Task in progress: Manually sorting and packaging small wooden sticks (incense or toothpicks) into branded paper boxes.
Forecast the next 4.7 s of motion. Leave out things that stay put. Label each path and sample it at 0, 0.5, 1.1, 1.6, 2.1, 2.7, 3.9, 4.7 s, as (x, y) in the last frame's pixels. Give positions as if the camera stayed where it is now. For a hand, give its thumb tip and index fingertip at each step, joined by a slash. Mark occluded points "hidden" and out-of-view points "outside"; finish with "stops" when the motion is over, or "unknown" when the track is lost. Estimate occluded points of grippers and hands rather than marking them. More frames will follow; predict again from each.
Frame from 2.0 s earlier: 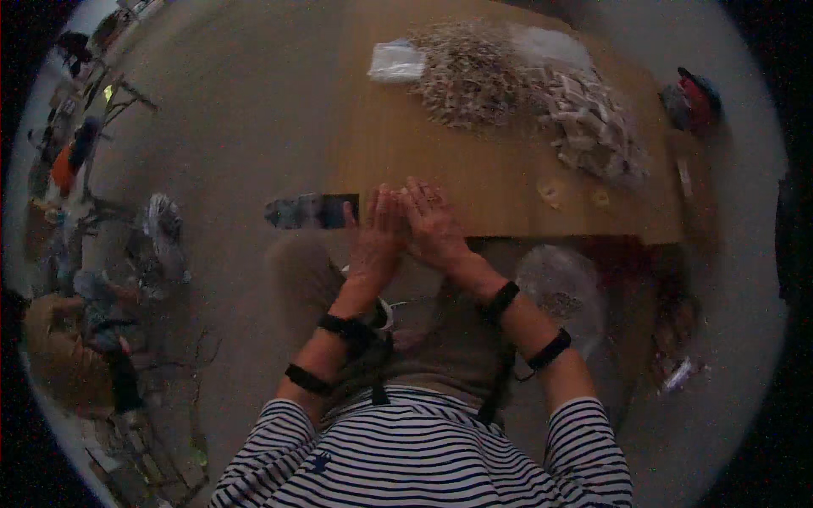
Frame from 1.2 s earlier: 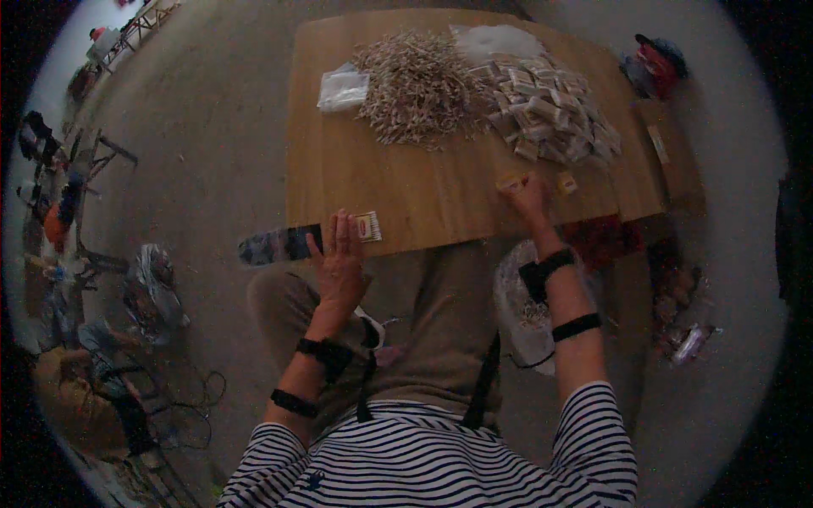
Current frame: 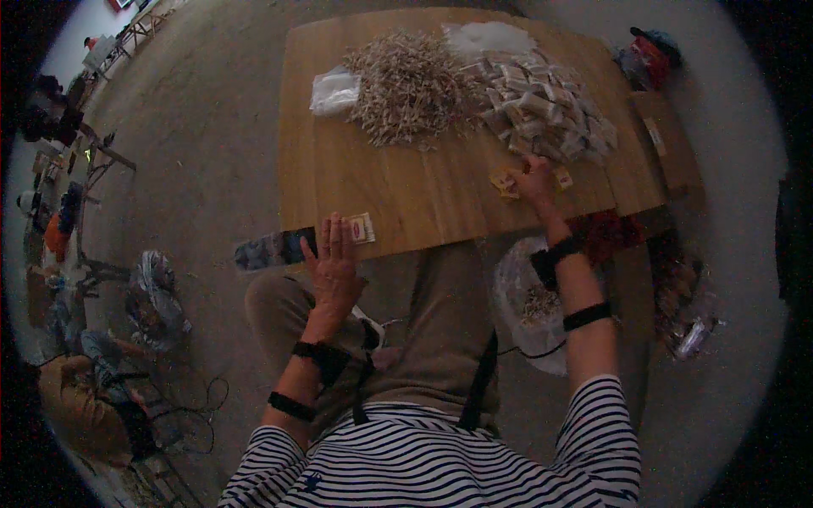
row of cotton swabs with label: (357, 229) (357, 229) (345, 231) (336, 233) (335, 235) (336, 233) (288, 247) (281, 249)
small clear plastic bag: (259, 251) (259, 251) (259, 251) (259, 251) (259, 251) (277, 251) (281, 249) (246, 258)
left hand: (360, 279)/(342, 224) (358, 273)/(348, 225) (356, 251)/(351, 220) (343, 255)/(331, 223) (344, 256)/(333, 222) (304, 256)/(275, 242) (285, 247)/(279, 242) (283, 239)/(279, 237)
right hand: (506, 171)/(517, 159) (505, 187)/(514, 181) (367, 245)/(356, 210) (374, 255)/(356, 216) (363, 253)/(350, 217) (366, 258)/(353, 214) (324, 275)/(303, 228) (297, 260)/(287, 231)

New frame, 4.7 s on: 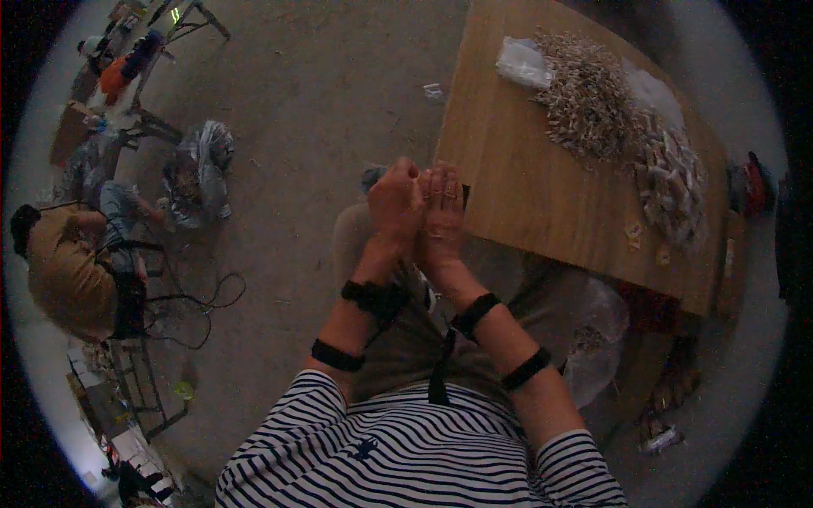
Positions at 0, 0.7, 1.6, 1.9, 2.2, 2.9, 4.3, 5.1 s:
small clear plastic bag: (375, 180) (382, 182) (386, 180) (382, 184) (393, 184) stops
left hand: (419, 177)/(413, 173) (394, 183)/(403, 191) (408, 173)/(414, 175) (400, 177)/(408, 185) (413, 235)/(412, 242) (515, 218)/(518, 187) (499, 222)/(501, 204) (512, 204)/(514, 193)
right hand: (418, 204)/(424, 171) (410, 219)/(432, 171) (420, 227)/(447, 172) (422, 225)/(453, 172) (522, 169)/(544, 146) (546, 185)/(559, 161) (554, 193)/(553, 189) (537, 201)/(536, 193)

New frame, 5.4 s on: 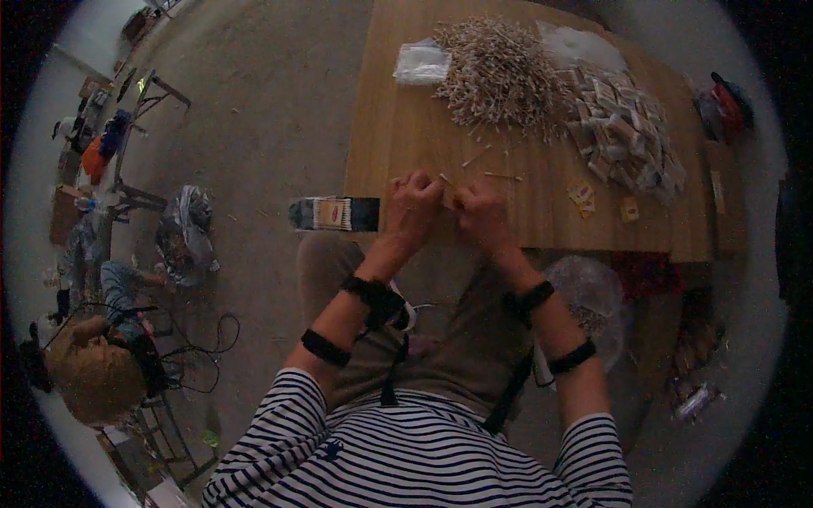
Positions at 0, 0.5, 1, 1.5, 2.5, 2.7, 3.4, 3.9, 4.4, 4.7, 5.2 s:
left hand: (438, 199)/(439, 192) (458, 240)/(452, 198) (459, 243)/(452, 196) (458, 241)/(449, 196) (467, 252)/(460, 191) unknown
right hand: (458, 202)/(462, 200) (465, 197)/(469, 185) (503, 180)/(505, 173) (461, 198)/(463, 191) (515, 162)/(519, 163) (493, 179)/(499, 176) (479, 152)/(485, 143) (487, 178)/(487, 173) (494, 180)/(493, 171) (493, 175)/(490, 173) (515, 156)/(516, 151)

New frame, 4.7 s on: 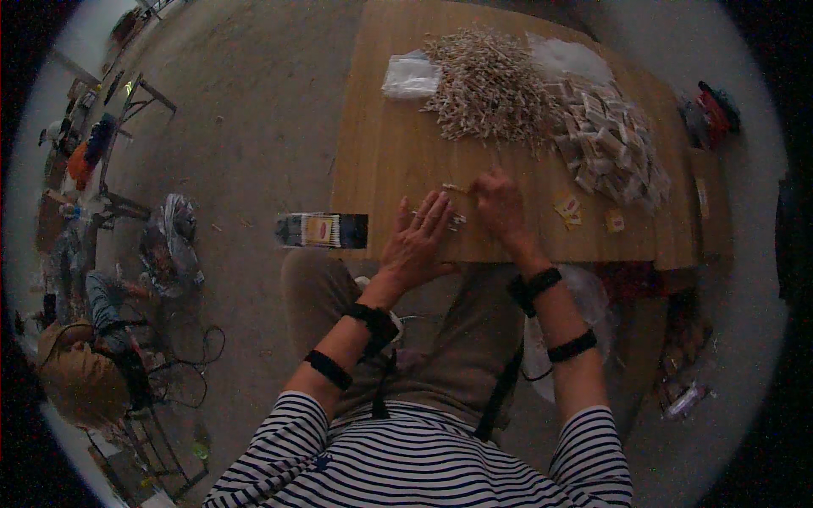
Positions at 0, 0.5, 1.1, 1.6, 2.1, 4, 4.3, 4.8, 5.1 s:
right hand: (481, 189)/(477, 186) (503, 170)/(503, 165) (483, 150)/(491, 148) (493, 188)/(497, 183) (505, 183)/(506, 179) (474, 184)/(474, 167) (487, 178)/(488, 167) (489, 178)/(492, 172) (468, 197)/(470, 187)

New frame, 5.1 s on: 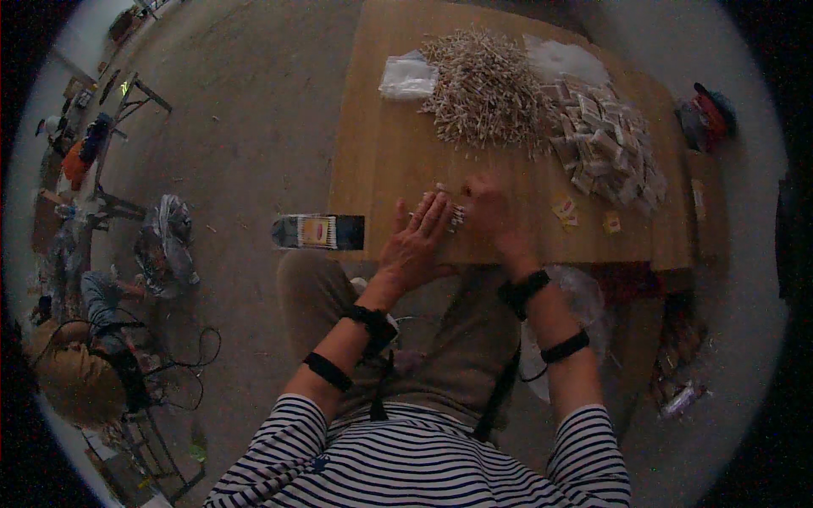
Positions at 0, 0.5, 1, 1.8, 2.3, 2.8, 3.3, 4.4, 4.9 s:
bunch of loose cotton swabs: (442, 213) (442, 212) (442, 211) (446, 213) (421, 224) (404, 219) (393, 221) hidden (405, 223)
left hand: (450, 271)/(446, 205) (451, 267)/(449, 206) (449, 269)/(445, 204) (441, 271)/(438, 198) (403, 248)/(408, 211) (394, 246)/(390, 210) (388, 262)/(378, 219) (389, 246)/(388, 205) (390, 248)/(388, 207)
right hand: (461, 199)/(463, 189) (481, 154)/(488, 152) (465, 193)/(466, 185) (450, 207)/(454, 192) (421, 258)/(427, 207) (410, 249)/(412, 204) (408, 260)/(413, 206) (399, 246)/(410, 200) (405, 247)/(419, 197)

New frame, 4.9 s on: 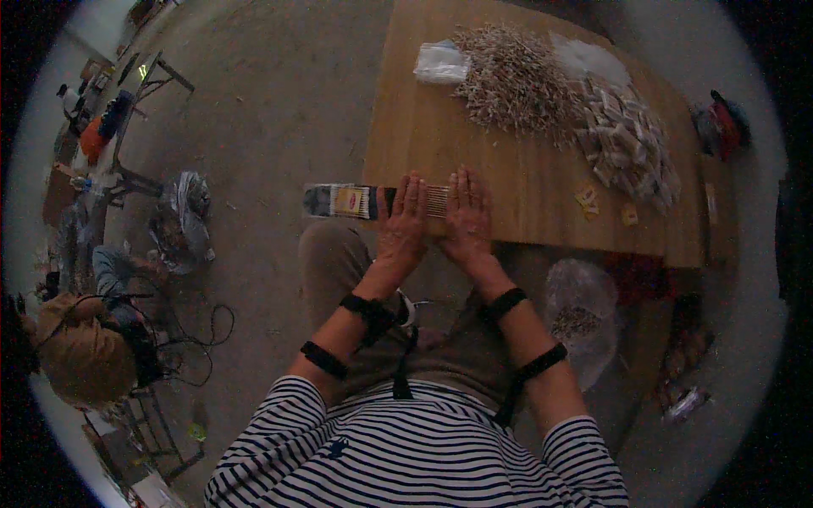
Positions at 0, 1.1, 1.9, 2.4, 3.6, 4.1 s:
left hand: (419, 225)/(421, 183) (419, 220)/(423, 188) (420, 223)/(424, 192) (415, 256)/(410, 214) (386, 210)/(345, 178) (377, 193)/(344, 169)
right hand: (434, 226)/(452, 177) (431, 226)/(434, 185) (437, 229)/(433, 188) (439, 226)/(438, 189) stops

